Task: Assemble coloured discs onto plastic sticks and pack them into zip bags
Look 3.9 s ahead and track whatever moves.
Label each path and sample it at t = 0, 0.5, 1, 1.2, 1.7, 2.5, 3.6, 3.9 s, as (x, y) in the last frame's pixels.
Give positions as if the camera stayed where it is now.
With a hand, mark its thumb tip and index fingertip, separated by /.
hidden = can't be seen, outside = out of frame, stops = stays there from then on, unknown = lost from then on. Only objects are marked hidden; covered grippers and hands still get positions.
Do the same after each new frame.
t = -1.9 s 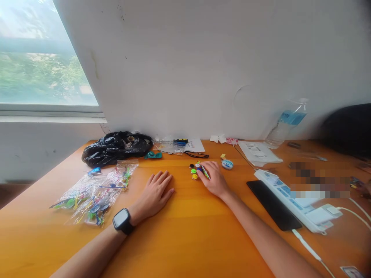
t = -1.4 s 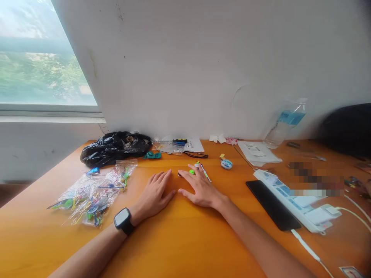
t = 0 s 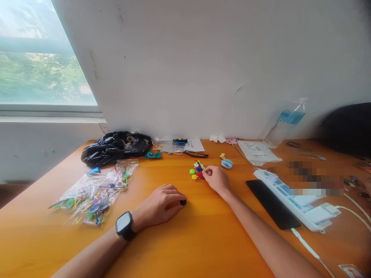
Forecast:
black disc: (183, 202) (183, 202) (182, 201) (183, 201) (182, 200) (178, 192) stops
black plastic stick: hidden hidden hidden (201, 164) (202, 161) (182, 178) (178, 189) (177, 190)
left hand: (183, 204)/(188, 205) (183, 204)/(188, 203) (183, 206)/(187, 203) (183, 206)/(187, 203) (182, 202)/(185, 201) (174, 187)/(175, 182) (178, 191)/(180, 190) (179, 192)/(181, 192)
right hand: (203, 172)/(205, 176) (206, 169)/(206, 173) (205, 170)/(205, 173) (206, 169)/(206, 172) (206, 163)/(207, 166) (190, 177)/(190, 176) (183, 186)/(183, 191) (182, 188)/(184, 192)

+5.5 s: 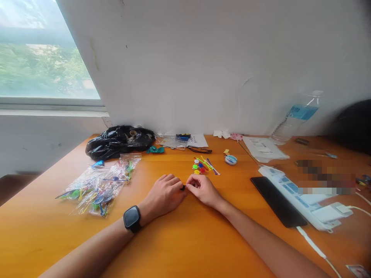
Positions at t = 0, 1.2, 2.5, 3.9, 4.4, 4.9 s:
red disc: (202, 170) (202, 170) (202, 170) (203, 172) (185, 220) (184, 214)
red plastic stick: (206, 166) (206, 166) hidden (210, 170) (193, 223) (196, 215)
left hand: (185, 191)/(180, 193) (169, 171)/(168, 177) (170, 174)/(167, 183) (174, 177)/(177, 178) (172, 175)/(173, 182) (172, 174)/(172, 183)
right hand: (187, 187)/(188, 189) (216, 158)/(215, 163) (209, 165)/(208, 168) (205, 172)/(207, 173) (190, 223)/(188, 222) (189, 214)/(185, 217)

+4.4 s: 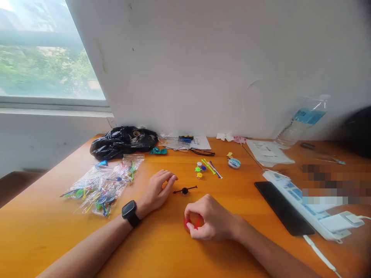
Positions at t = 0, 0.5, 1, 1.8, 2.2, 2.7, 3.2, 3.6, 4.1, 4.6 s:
black disc: (185, 191) (185, 191) (185, 191) (185, 184) (186, 179) stops
black plastic stick: (185, 190) (185, 190) (185, 190) (184, 183) (186, 178) stops
red disc: (188, 223) (186, 217) (186, 205) (184, 196) (185, 197) (185, 197) (185, 197) (185, 197) (184, 195) (186, 192)
red plastic stick: (196, 227) (199, 219) (199, 210) (197, 202) (198, 189) (199, 179) (186, 190) (184, 188) (184, 193) (186, 191)
left hand: (175, 177)/(175, 185) (175, 177)/(175, 185) (175, 176)/(175, 184) (181, 185)/(180, 190) (187, 202)/(188, 200) (186, 201)/(188, 199) (184, 192)/(184, 186) (179, 185)/(173, 194) (186, 198)/(185, 197) (187, 193)/(181, 199)
right hand: (192, 226)/(191, 226) (192, 218)/(188, 220) (191, 205)/(189, 209) (188, 196)/(185, 196) (191, 188)/(194, 190) (197, 179)/(194, 178) (192, 191)/(182, 183) (190, 188)/(183, 181) (188, 193)/(190, 194) (188, 192)/(191, 192)

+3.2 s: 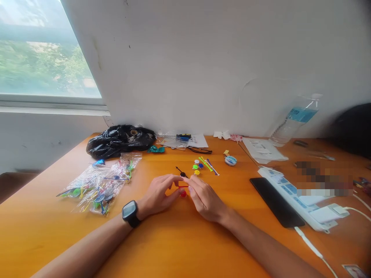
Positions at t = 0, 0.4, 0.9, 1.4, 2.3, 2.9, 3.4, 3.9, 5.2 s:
red plastic stick: (183, 187) (181, 184) (182, 190) (184, 188) (185, 185) (187, 194) (187, 194) (188, 187) (183, 186)
left hand: (181, 189)/(182, 183) (177, 182)/(171, 191) (183, 194)/(182, 194) (184, 190)/(179, 196) (184, 190)/(187, 191) (178, 177)/(178, 175) (186, 195)/(188, 185) (183, 190)/(186, 191) (173, 172)/(173, 168)
right hand: (189, 187)/(180, 180) (188, 185)/(181, 179) (186, 190)/(188, 190) (186, 189)/(188, 189) (186, 184)/(183, 176) (198, 169)/(193, 180) (206, 163)/(205, 172) (190, 190)/(189, 187) (201, 166)/(198, 176)

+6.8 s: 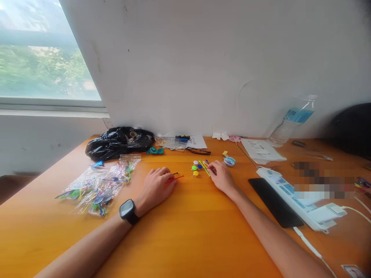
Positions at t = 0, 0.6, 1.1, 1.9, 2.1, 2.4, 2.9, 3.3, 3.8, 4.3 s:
black plastic stick: (174, 174) (171, 169) (163, 170) stops
red plastic stick: (176, 178) (171, 172) (166, 173) stops
yellow disc: (195, 173) (195, 173) (187, 184) (184, 189) stops
yellow plastic stick: (204, 168) (196, 172) (188, 177) (186, 184) (183, 185) (183, 184) (187, 187) stops
left hand: (175, 180)/(175, 181) (169, 174)/(171, 171) (182, 192)/(185, 194) (180, 187)/(181, 183) (178, 186)/(181, 188) (177, 186)/(181, 185) (181, 191)/(188, 193) (183, 194)/(188, 193) (186, 198)/(188, 195) (176, 181)/(178, 172)
right hand: (209, 168)/(208, 170) (205, 172)/(195, 171) (195, 183)/(185, 185) (189, 183)/(187, 183) (187, 184)/(187, 184) (189, 182)/(190, 181) (188, 187)/(190, 185) (188, 186)/(189, 185) (188, 187)/(189, 187) (203, 164)/(194, 177)

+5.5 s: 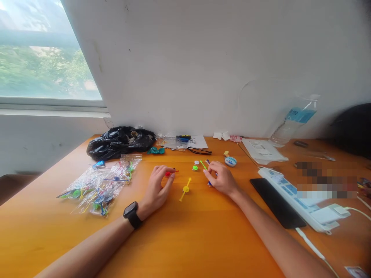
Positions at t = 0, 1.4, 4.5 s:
yellow disc: (186, 189) (187, 189) (174, 181)
yellow plastic stick: (185, 189) (188, 186) (174, 181)
green disc: (195, 168) (201, 188) (192, 199)
left hand: (174, 174)/(176, 175) (190, 207)/(192, 203) unknown
right hand: (205, 170)/(210, 177) (203, 185)/(202, 190) (206, 171)/(201, 169)

